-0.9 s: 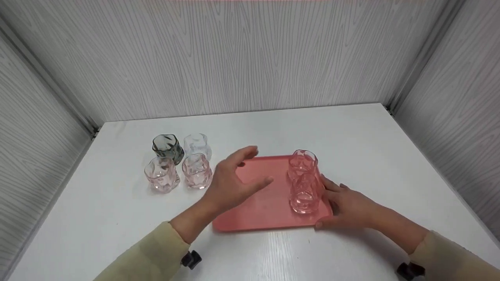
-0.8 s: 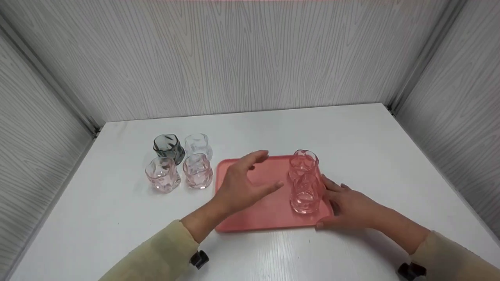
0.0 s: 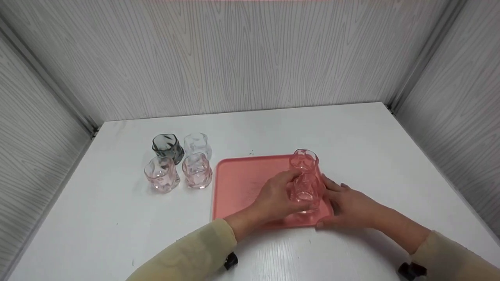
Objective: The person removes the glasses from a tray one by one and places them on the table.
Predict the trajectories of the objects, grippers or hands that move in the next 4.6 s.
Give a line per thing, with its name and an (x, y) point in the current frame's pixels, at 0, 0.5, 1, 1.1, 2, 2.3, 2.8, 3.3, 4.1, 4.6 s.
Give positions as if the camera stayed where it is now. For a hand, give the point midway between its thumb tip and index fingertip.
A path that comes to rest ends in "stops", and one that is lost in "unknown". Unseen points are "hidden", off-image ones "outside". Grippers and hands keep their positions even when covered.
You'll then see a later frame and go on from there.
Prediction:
pink faceted drinking glass: (306, 194) (307, 193) (306, 191) (305, 191) (254, 180) (231, 179) (205, 184) (194, 192) (191, 199) (191, 200)
left hand: (306, 183) (308, 184) (306, 184) (305, 184) (255, 172) (232, 171) (204, 174) (194, 183) (191, 189) (191, 190)

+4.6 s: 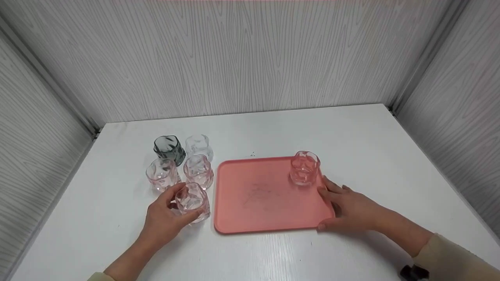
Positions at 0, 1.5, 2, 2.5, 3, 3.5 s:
left hand: (192, 192) (254, 143) (301, 148) (311, 157) (310, 158) (308, 148)

